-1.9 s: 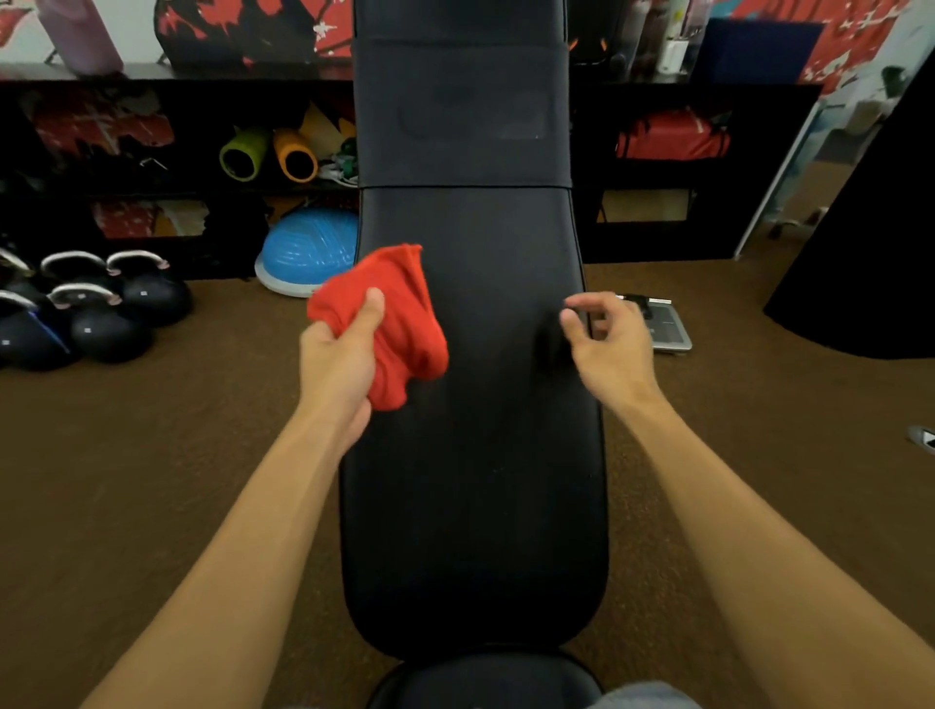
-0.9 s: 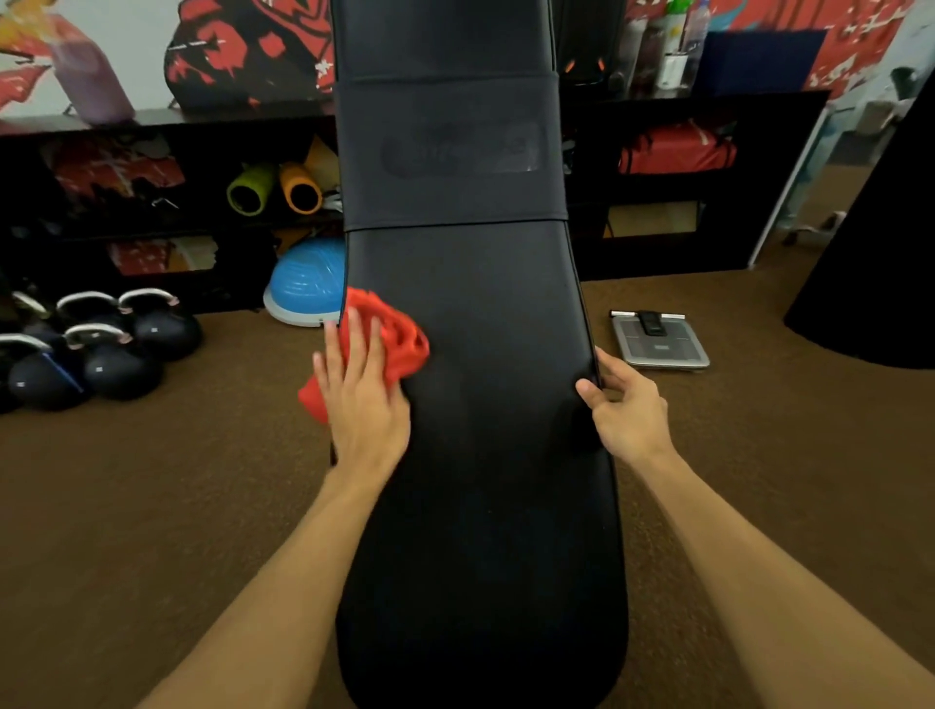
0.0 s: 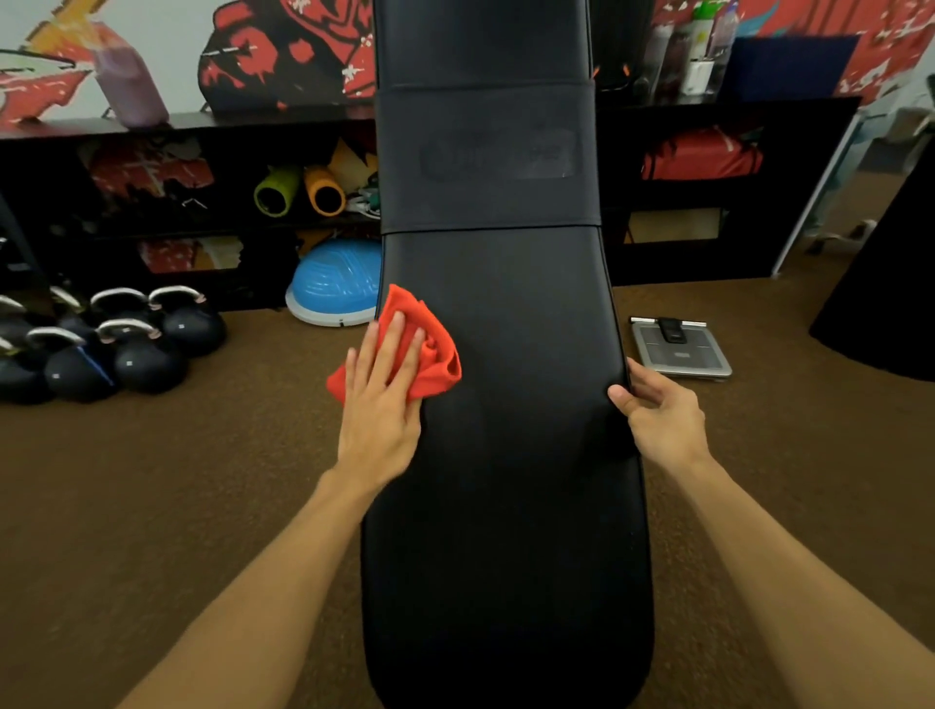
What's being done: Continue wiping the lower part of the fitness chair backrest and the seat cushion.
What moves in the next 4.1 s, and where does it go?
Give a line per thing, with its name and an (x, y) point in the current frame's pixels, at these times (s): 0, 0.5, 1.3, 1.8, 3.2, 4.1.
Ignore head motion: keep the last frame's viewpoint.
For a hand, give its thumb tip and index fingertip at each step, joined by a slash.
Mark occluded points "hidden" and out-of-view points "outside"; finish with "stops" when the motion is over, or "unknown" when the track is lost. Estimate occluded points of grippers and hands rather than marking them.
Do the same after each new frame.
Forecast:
red cleaning cloth: (402, 349) (374, 472) (406, 570) (473, 498) (526, 572) (413, 598)
left hand: (411, 393)/(415, 328) (362, 465)/(367, 424) (428, 645)/(448, 565) (525, 546)/(513, 468) (502, 637)/(558, 581) (416, 689)/(461, 599)
right hand: (615, 390)/(630, 355) (583, 400)/(582, 353) (559, 453)/(542, 399) (611, 445)/(594, 394) (623, 440)/(601, 398) (624, 446)/(601, 400)

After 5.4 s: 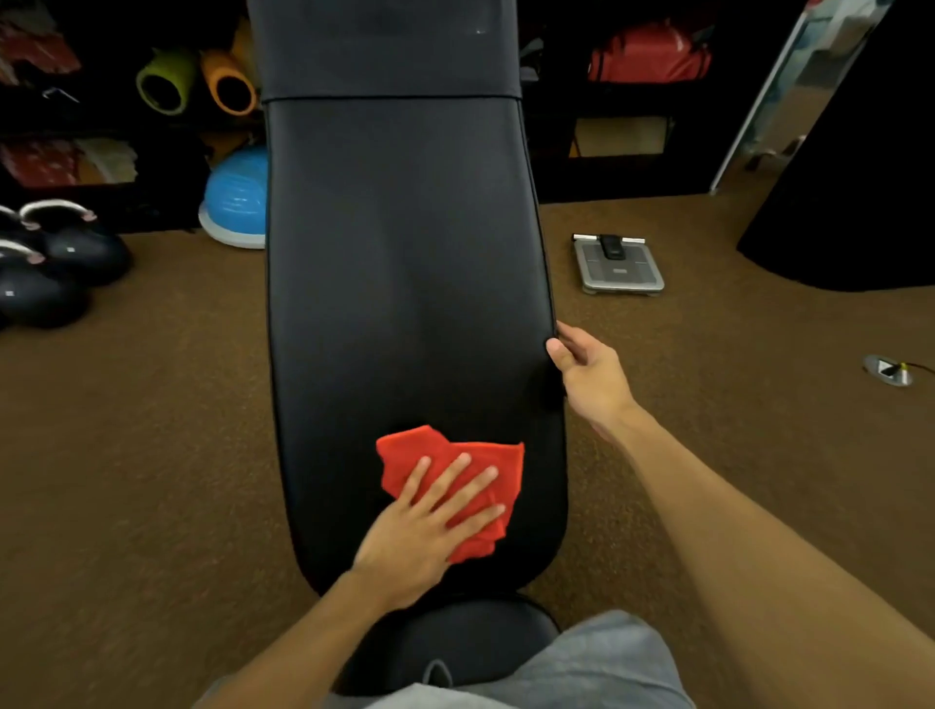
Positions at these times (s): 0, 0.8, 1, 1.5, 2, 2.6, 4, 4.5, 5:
red cleaning cloth: (451, 485) (472, 519) (399, 533) (369, 510) (354, 510) (267, 170) (348, 223) (463, 527) (514, 279)
left hand: (447, 546)/(493, 498) (440, 572)/(490, 551) (355, 596)/(412, 570) (349, 512)/(384, 474) (340, 430)/(379, 423) (270, 513)/(310, 497) (259, 514)/(304, 515) (270, 508)/(308, 513) (284, 496)/(318, 505)
right hand: (552, 343)/(554, 319) (552, 347)/(557, 320) (554, 347)/(558, 320) (512, 374)/(514, 351) (323, 491)/(316, 479) (286, 205)/(276, 154) (404, 268)/(328, 208) (496, 546)/(432, 530) (545, 333)/(513, 261)

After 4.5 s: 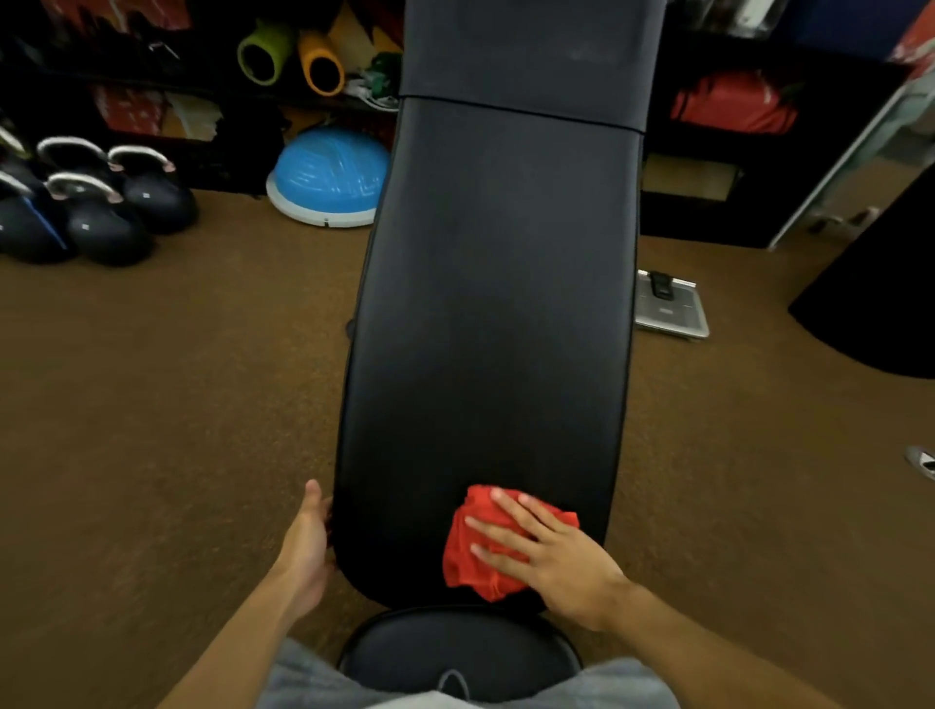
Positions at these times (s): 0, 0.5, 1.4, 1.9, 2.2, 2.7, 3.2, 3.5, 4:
red cleaning cloth: (501, 541) (603, 308) (667, 254) (487, 266) (575, 240) (446, 220) (476, 308) (482, 387) outside
left hand: (319, 483)/(348, 494) (333, 474)/(357, 489) (408, 272)/(359, 251) (424, 299)/(359, 250) (422, 303)/(359, 250) (417, 303)/(359, 247) (453, 312)/(443, 257) (437, 332)/(400, 388) (354, 689)/outside
right hand: (530, 566)/(471, 537) (622, 365)/(607, 291) (664, 251)/(677, 200) (472, 321)/(445, 252) (597, 291)/(564, 224) (446, 273)/(409, 209) (492, 262)/(469, 264) (497, 318)/(497, 333) outside/(485, 702)

